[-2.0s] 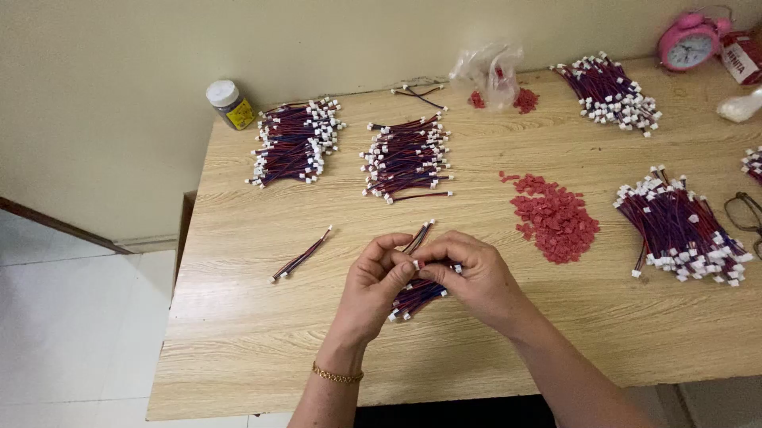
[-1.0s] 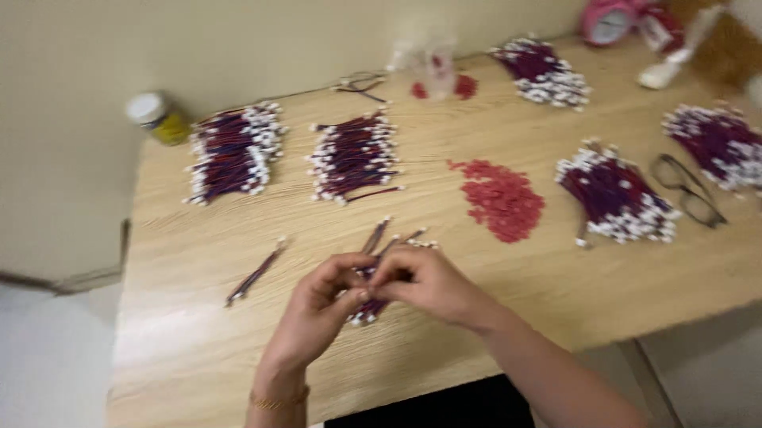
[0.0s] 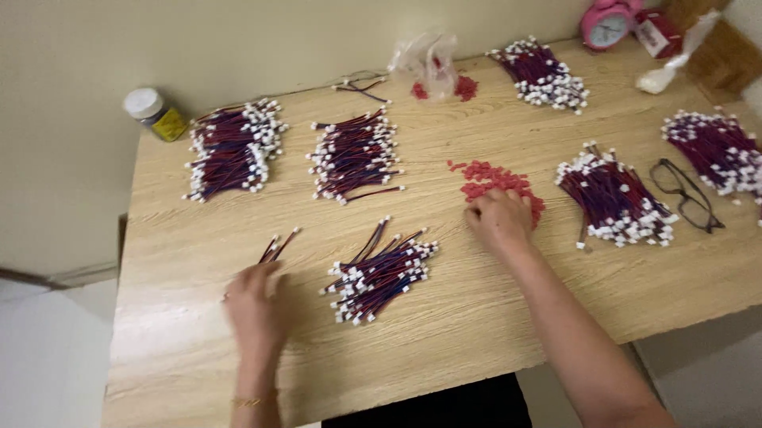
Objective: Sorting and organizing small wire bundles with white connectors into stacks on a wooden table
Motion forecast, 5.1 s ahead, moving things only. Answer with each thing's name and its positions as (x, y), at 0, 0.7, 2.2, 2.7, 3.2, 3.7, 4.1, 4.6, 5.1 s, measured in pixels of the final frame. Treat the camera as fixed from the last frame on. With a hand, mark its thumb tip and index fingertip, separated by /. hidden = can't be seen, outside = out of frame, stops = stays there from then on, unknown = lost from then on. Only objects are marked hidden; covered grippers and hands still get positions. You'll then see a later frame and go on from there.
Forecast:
red and blue wire with white connectors: hidden (357, 264) (359, 289) (365, 296) (364, 268) (265, 260) (262, 266) stops
red and blue wire with white connectors: hidden hidden hidden hidden hidden (381, 242) (381, 242) (366, 247) (376, 252)
small red plastic clip: hidden (433, 228) (355, 274) (361, 287) hidden hidden hidden hidden hidden
small red plastic clip: hidden hidden hidden hidden hidden hidden hidden (435, 225) (377, 248)
left hand: (280, 276)/(277, 263) (342, 274)/(344, 269) (349, 273)/(341, 259) (356, 283)/(344, 260) (334, 274)/(332, 257) (249, 288)/(245, 277) (341, 274)/(339, 262) (336, 266)/(334, 259) (361, 254)/(363, 249)
right hand: (469, 210)/(472, 208) (439, 230)/(430, 217) (355, 277)/(350, 266) (367, 287)/(355, 283) (372, 263)/(368, 254) (475, 225)/(479, 221) (484, 220)/(484, 218) (440, 226)/(433, 215) (382, 254)/(375, 243)

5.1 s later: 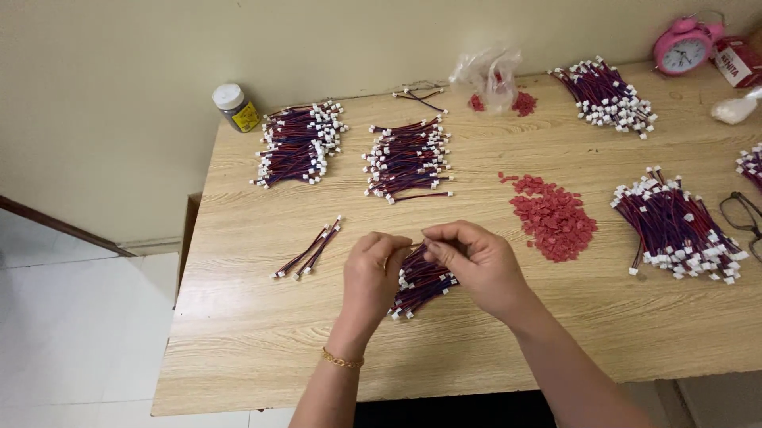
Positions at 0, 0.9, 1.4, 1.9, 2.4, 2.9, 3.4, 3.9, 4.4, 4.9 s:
red and blue wire with white connectors: (421, 246) (431, 265) (433, 264) (433, 276) (318, 241) stops
red and blue wire with white connectors: hidden hidden hidden hidden hidden hidden (427, 252) (430, 249) (450, 233) (453, 254)
small red plastic clip: (425, 240) (419, 261) (416, 260) hidden hidden hidden hidden hidden hidden hidden
small red plastic clip: hidden hidden hidden hidden hidden hidden hidden (514, 235) (439, 255) (425, 279)
left hand: (407, 246)/(410, 241) (411, 259)/(404, 240) (411, 258)/(406, 240) (416, 279)/(416, 260) (299, 252)/(296, 244) (383, 272)/(381, 258) (406, 279)/(402, 270) (409, 280)/(407, 272) (401, 250)/(407, 247) (416, 272)/(413, 261)
right hand: (429, 246)/(424, 235) (419, 263)/(417, 258) (416, 263)/(413, 256) (419, 279)/(419, 276) (526, 248)/(532, 239) (526, 241)/(532, 240) (524, 239)/(535, 236) (511, 240)/(520, 231) (445, 267)/(443, 252) (427, 283)/(425, 274)

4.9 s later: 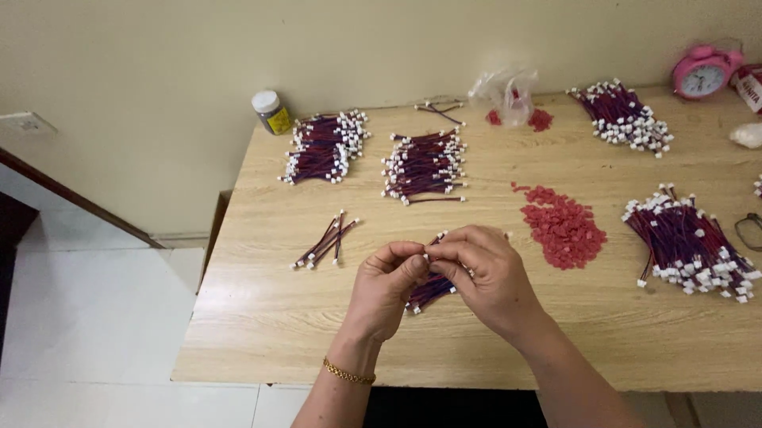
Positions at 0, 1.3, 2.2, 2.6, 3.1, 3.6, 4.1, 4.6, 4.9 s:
red and blue wire with white connectors: (458, 246) (437, 304) (322, 241) stops
red and blue wire with white connectors: hidden hidden hidden hidden hidden (419, 256) (413, 248) (434, 252) (436, 254)
small red plastic clip: hidden hidden hidden hidden (456, 225) (438, 241) (413, 234) (424, 246) (424, 248)
left hand: (422, 260)/(420, 250) (426, 305)/(429, 287) (396, 259)/(395, 249) (412, 268)/(408, 262) (379, 266)/(380, 253) (401, 271)/(399, 265) (407, 241)/(414, 239) (416, 244)/(429, 249) (419, 243)/(432, 247)
right hand: (430, 262)/(429, 253) (426, 304)/(430, 302) (518, 185)/(524, 185) (517, 179)/(523, 178) (456, 230)/(457, 218) (439, 246)/(439, 239) (414, 239)/(413, 230) (422, 250)/(418, 238) (423, 252)/(421, 241)

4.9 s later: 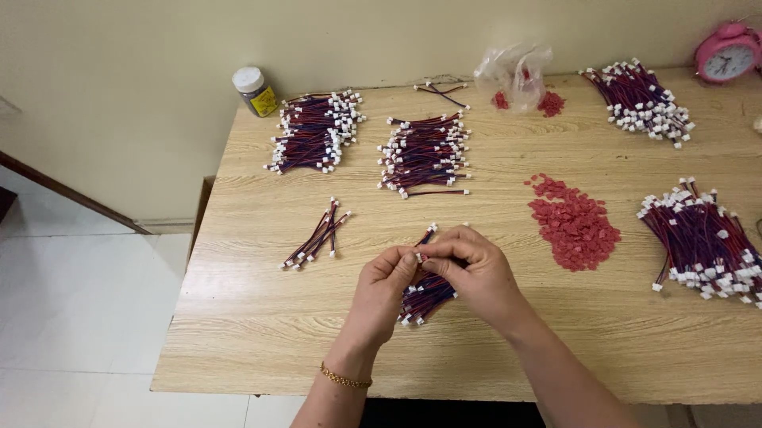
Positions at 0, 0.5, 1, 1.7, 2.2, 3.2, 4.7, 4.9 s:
red and blue wire with white connectors: (436, 260) (432, 262) (435, 257) (435, 261) (325, 224) (318, 234) hidden hidden
small red plastic clip: hidden hidden hidden hidden hidden (484, 196) (433, 241) (465, 235)
left hand: (418, 250)/(432, 255) (417, 251)/(430, 251) (416, 248)/(429, 246) (414, 262)/(419, 267) (309, 242)/(309, 240) (387, 269)/(382, 262) (388, 246)/(391, 239) (400, 255)/(400, 249)
right hand: (423, 262)/(420, 249) (419, 260)/(414, 249) (422, 252)/(421, 242) (419, 259)/(418, 254) (538, 186)/(536, 186) (482, 204)/(491, 194) (433, 243)/(434, 238) (464, 242)/(464, 233)

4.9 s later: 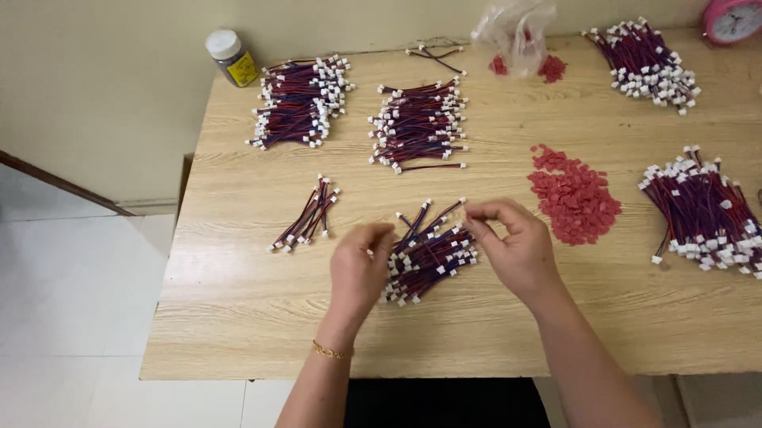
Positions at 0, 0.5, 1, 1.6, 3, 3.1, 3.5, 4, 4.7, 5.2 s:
red and blue wire with white connectors: hidden (438, 240) (433, 235) (434, 242) (435, 247) (435, 246) (436, 246) (436, 248) (317, 206) (310, 209)
small red plastic clip: (466, 215) (473, 227) (439, 235) (419, 237) (417, 243) (417, 243) (418, 241) hidden hidden hidden
left hand: (396, 237)/(396, 230) (444, 272)/(440, 264) (405, 240)/(416, 223) (410, 237)/(412, 225) (413, 241)/(409, 227) (410, 240)/(405, 226) (411, 241)/(407, 227) (419, 253)/(415, 237) (304, 231)/(303, 223) (389, 247)/(385, 235)
right hand: (464, 222)/(464, 213) (475, 235)/(476, 221) (443, 239)/(441, 229) (422, 240)/(415, 232) (420, 246)/(412, 235) (417, 248)/(411, 234) (417, 249)/(416, 238) (421, 255)/(419, 249) (533, 144)/(539, 147) (538, 139)/(544, 137)

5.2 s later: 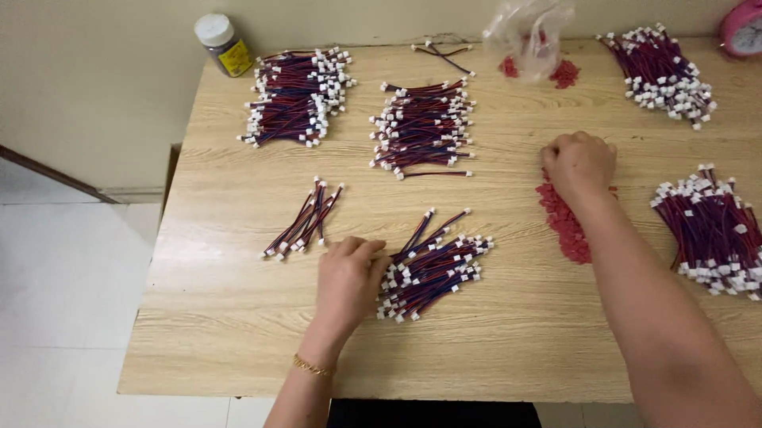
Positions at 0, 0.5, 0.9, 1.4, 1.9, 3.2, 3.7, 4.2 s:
red and blue wire with white connectors: (436, 232) (436, 232) (439, 230) (438, 229) (437, 219) (453, 268) (451, 265) (452, 273)
small red plastic clip: hidden (499, 203) (476, 226) (468, 232) (469, 229) (437, 265) (434, 264) hidden
left hand: (389, 262)/(386, 248) (390, 255)/(390, 247) (417, 257)/(411, 253) (421, 256)/(411, 250) (409, 246)/(405, 242) (427, 256)/(420, 238) (429, 259)/(421, 239) (432, 284)/(434, 262)
right hand: (549, 149)/(554, 148) (498, 212)/(504, 200) (476, 236)/(479, 220) (466, 241)/(466, 226) (468, 239)/(471, 222) (438, 266)/(431, 259) (437, 272)/(431, 260) (434, 284)/(437, 281)

